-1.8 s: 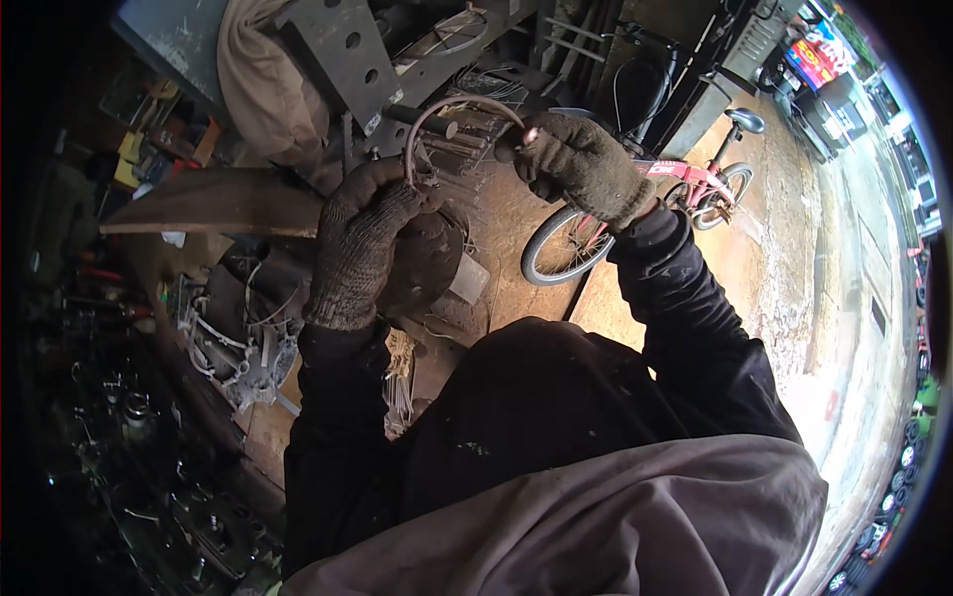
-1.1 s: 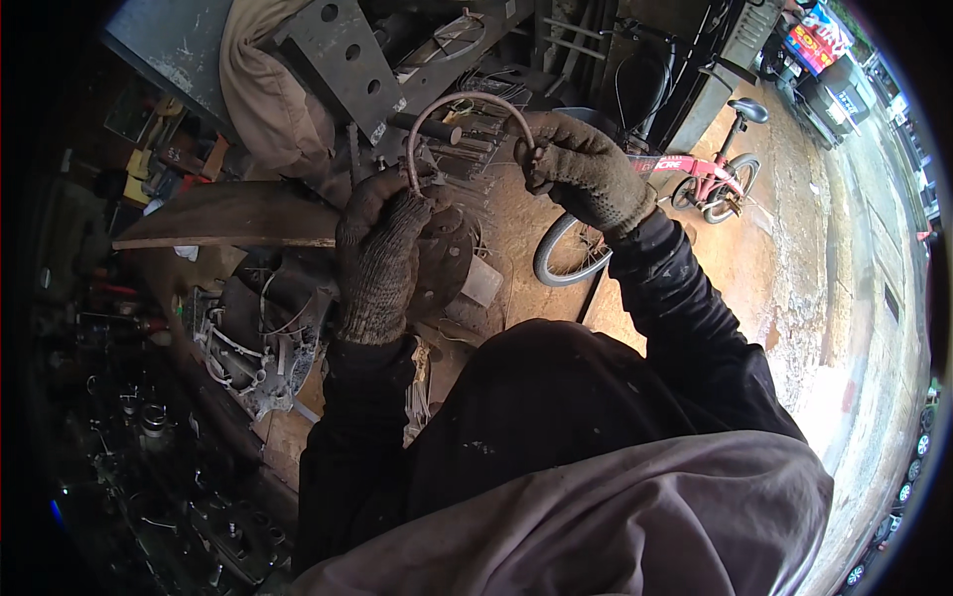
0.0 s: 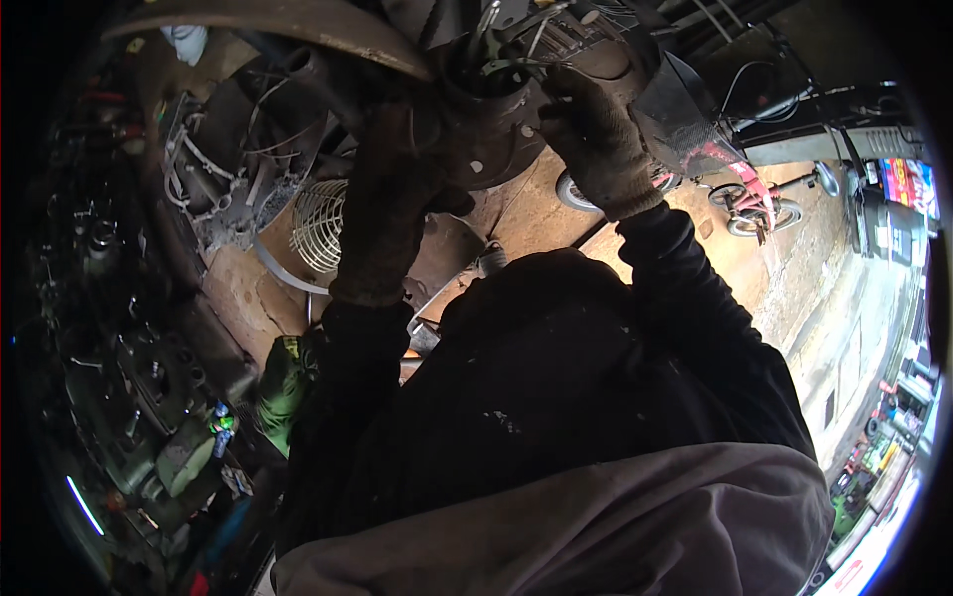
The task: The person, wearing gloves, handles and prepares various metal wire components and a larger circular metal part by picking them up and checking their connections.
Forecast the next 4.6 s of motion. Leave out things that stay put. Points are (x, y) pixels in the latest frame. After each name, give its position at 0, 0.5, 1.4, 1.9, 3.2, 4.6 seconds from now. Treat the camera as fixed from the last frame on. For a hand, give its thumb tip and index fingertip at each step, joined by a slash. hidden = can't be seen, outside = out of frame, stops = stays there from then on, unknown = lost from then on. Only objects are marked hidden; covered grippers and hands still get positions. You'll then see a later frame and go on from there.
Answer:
left hand: (431, 158)/(421, 110) (416, 148)/(416, 113) (405, 154)/(408, 161) (405, 143)/(398, 149) (410, 145)/(405, 147) (415, 170)/(412, 163)
right hand: (546, 127)/(539, 89) (515, 120)/(493, 114) (506, 185)/(496, 180) (505, 181)/(496, 177) (501, 170)/(492, 166) (437, 177)/(403, 115)

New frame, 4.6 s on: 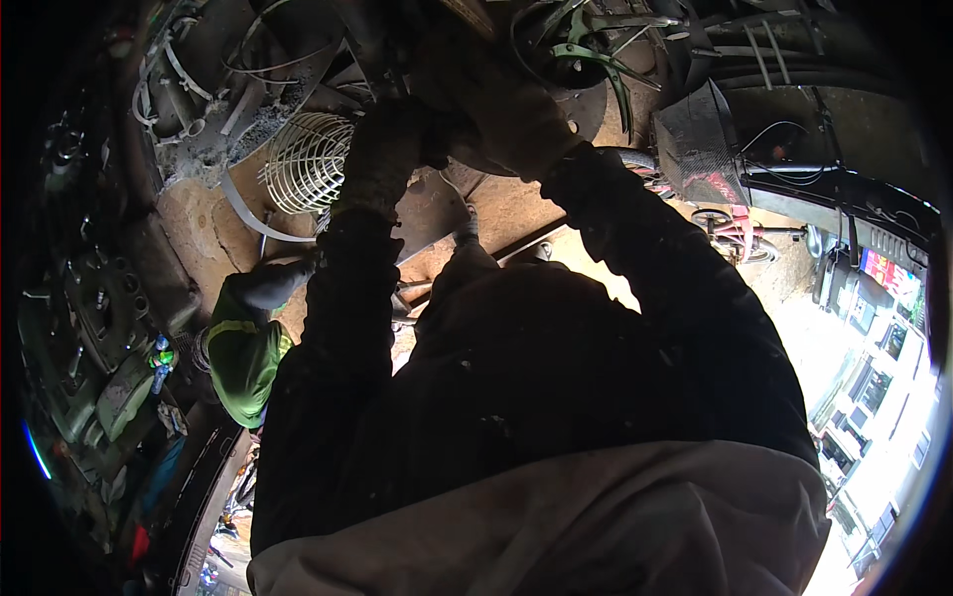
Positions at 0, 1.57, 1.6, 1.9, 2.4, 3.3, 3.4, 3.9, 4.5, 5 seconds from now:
curved semicircular metal rod: hidden hidden hidden hidden hidden (612, 162) (676, 169) (788, 220) (798, 238) (802, 224)
left hand: (431, 129)/(428, 119) (447, 132)/(421, 105) (446, 131)/(421, 104) (431, 128)/(428, 102) (411, 117)/(409, 101) (553, 75)/(545, 74) (613, 64)/(601, 59) (796, 128)/(793, 92) (829, 159)/(823, 125) (810, 138)/(811, 105)
right hand: (456, 145)/(442, 66) (447, 124)/(439, 64) (448, 125)/(438, 64) (449, 122)/(439, 60) (477, 153)/(497, 75) (695, 158)/(647, 114) (752, 171)/(705, 122) (867, 250)/(833, 182) (847, 267)/(840, 210) (838, 266)/(844, 208)

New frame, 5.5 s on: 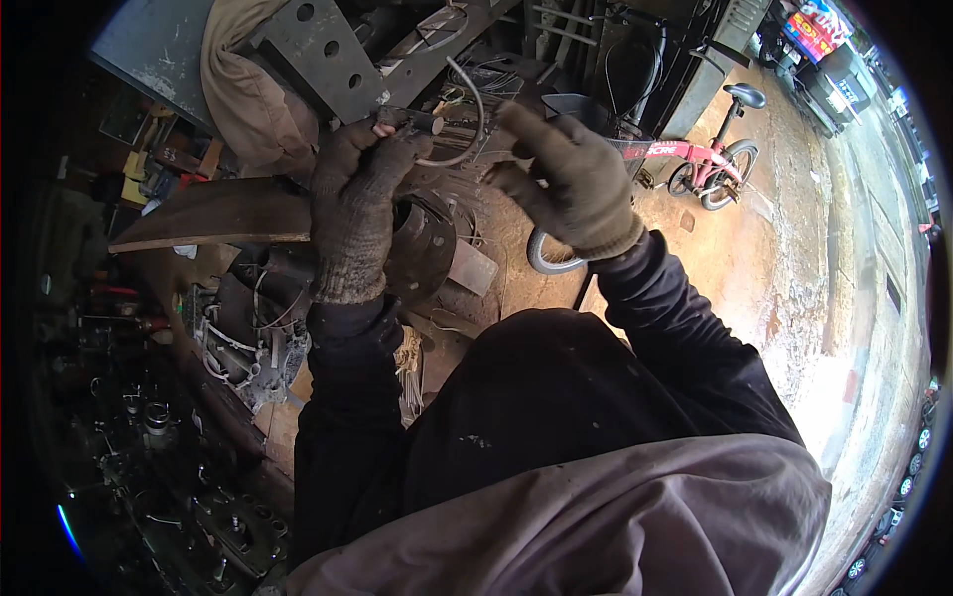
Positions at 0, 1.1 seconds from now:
right hand: (504, 166)/(505, 113) (566, 110)/(504, 132)

